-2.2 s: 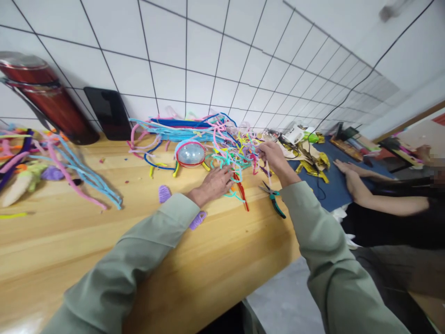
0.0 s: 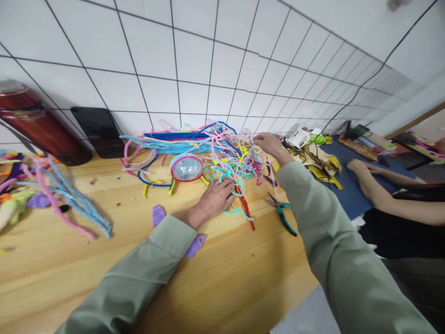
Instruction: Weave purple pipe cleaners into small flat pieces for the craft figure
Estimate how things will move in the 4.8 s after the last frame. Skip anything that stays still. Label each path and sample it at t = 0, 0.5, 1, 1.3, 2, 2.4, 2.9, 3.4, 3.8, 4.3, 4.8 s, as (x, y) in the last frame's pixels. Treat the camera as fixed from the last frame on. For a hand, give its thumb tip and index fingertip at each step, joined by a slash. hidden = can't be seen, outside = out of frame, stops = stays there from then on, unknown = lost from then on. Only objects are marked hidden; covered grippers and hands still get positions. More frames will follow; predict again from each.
pale pink bent pipe cleaner: hidden hidden hidden (231, 134) (269, 115) (263, 127) (212, 219) (202, 230) (263, 109) hidden hidden
right hand: (255, 142)/(251, 141) (245, 138)/(243, 136) (231, 137)/(233, 141) (236, 135)/(235, 136) (269, 102)/(273, 116) (266, 111)/(272, 123) (216, 218)/(220, 222) (210, 230)/(211, 239) (265, 119)/(269, 118) (239, 183)/(235, 182) (248, 171)/(245, 172)

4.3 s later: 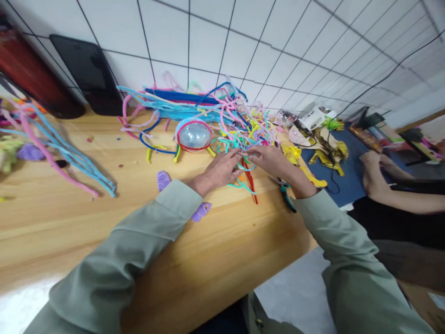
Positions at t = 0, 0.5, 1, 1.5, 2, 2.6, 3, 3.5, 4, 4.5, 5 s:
light purple pipe cleaner: hidden hidden (267, 127) (312, 122) (269, 131) (283, 99) (310, 99) (276, 156) (211, 187) (198, 191) (202, 188)
light purple bent pipe cleaner: hidden hidden hidden hidden hidden hidden hidden (268, 172) (220, 208) (211, 207) (215, 206)
left hand: (240, 170)/(243, 160) (239, 170)/(240, 164) (239, 169)/(239, 165) (237, 169)/(239, 165) (242, 164)/(242, 161) (247, 156)/(246, 155) (248, 155)/(249, 153) (248, 154)/(246, 162) (216, 190)/(212, 193) (195, 183)/(192, 194) (197, 187)/(198, 191)
right hand: (248, 158)/(243, 157) (258, 147)/(255, 148) (265, 128)/(265, 130) (301, 119)/(304, 125) (270, 135)/(263, 133) (285, 104)/(281, 107) (307, 106)/(301, 115) (275, 159)/(272, 166) (218, 191)/(217, 197) (212, 196)/(212, 203) (214, 192)/(216, 198)

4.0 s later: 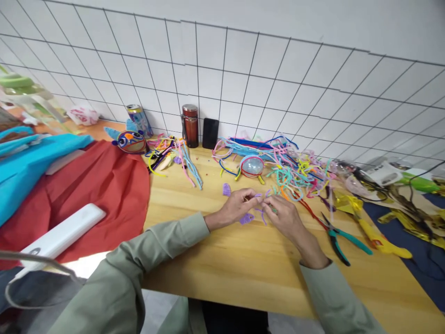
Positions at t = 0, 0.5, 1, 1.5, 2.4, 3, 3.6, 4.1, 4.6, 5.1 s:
light purple pipe cleaner: (260, 199) (250, 199) (253, 197) (254, 197) (259, 197) stops
left hand: (265, 198)/(259, 204) (252, 190)/(246, 200) (254, 191)/(250, 199) (256, 198)/(251, 200) (258, 200)/(257, 197) (261, 203)/(252, 202) (259, 198)/(252, 211) (262, 203)/(258, 206) (261, 202)/(254, 207) (261, 207)/(260, 192)

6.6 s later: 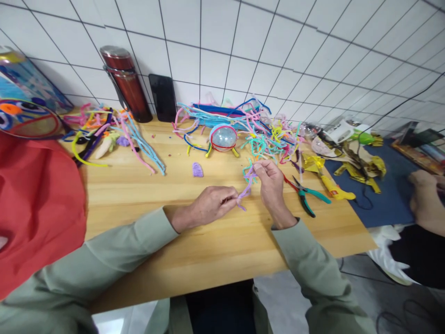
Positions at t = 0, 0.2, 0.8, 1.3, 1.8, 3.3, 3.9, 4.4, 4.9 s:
light purple pipe cleaner: (251, 173) (261, 166) (237, 175) (231, 174) (231, 177) (238, 178) (243, 181) (249, 186) (249, 170)
light purple bent pipe cleaner: (241, 198) (249, 208) (236, 220) stops
left hand: (238, 201)/(235, 207) (238, 215)/(236, 219) (241, 184)/(240, 187) (234, 177)/(226, 180) (230, 180)/(231, 181) (231, 180)/(230, 186) (241, 192)/(232, 196) (247, 201)/(236, 205) (240, 187)/(233, 192)
right hand: (255, 164)/(255, 167) (265, 159)/(267, 162) (242, 174)/(245, 176) (237, 178)/(236, 184) (236, 176)/(237, 185) (240, 174)/(240, 176) (240, 177)/(242, 179) (258, 163)/(259, 175) (241, 174)/(242, 183)

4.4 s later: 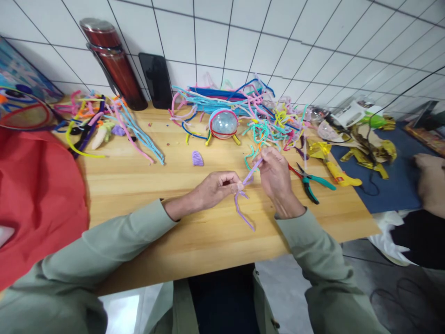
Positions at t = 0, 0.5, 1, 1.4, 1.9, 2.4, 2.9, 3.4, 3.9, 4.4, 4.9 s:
light purple pipe cleaner: (251, 173) (251, 156) (251, 156) (250, 159) (248, 164) (248, 166) (251, 169) (250, 169) (252, 172) (251, 181) (256, 177)
left hand: (249, 188)/(238, 193) (242, 174)/(234, 180) (248, 177)/(239, 187) (241, 180)/(237, 184) (247, 181)/(237, 183) (241, 179)/(228, 188) (236, 186)/(225, 194) (241, 186)/(230, 198) (240, 189)/(234, 201) (239, 189)/(231, 201) (241, 196)/(229, 207)
right hand: (261, 148)/(262, 161) (243, 161)/(244, 171) (245, 161)/(244, 170) (242, 162)/(246, 173) (248, 156)/(246, 166) (263, 147)/(257, 158) (267, 147)/(263, 161) (266, 150)/(257, 159) (268, 151)/(259, 160) (280, 148)/(269, 170) (280, 145)/(264, 163)

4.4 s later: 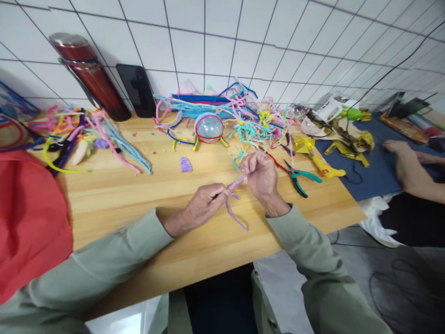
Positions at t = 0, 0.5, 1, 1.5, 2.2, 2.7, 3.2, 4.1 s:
light purple pipe cleaner: (238, 182) (242, 178) (234, 160) (241, 175) (232, 177) (234, 176) (233, 171) (235, 175)
left hand: (228, 191)/(222, 204) (229, 198)/(219, 210) (224, 183)/(214, 197) (232, 195)/(224, 207) (234, 193)/(232, 193) (231, 192)/(236, 196) (233, 188)/(238, 189) (233, 192)/(238, 191)
right hand: (261, 148)/(254, 170) (261, 144)/(249, 163) (289, 146)/(245, 152) (253, 146)/(249, 161) (237, 159)/(233, 172) (234, 159)/(232, 174) (240, 154)/(235, 167) (236, 156)/(237, 169)

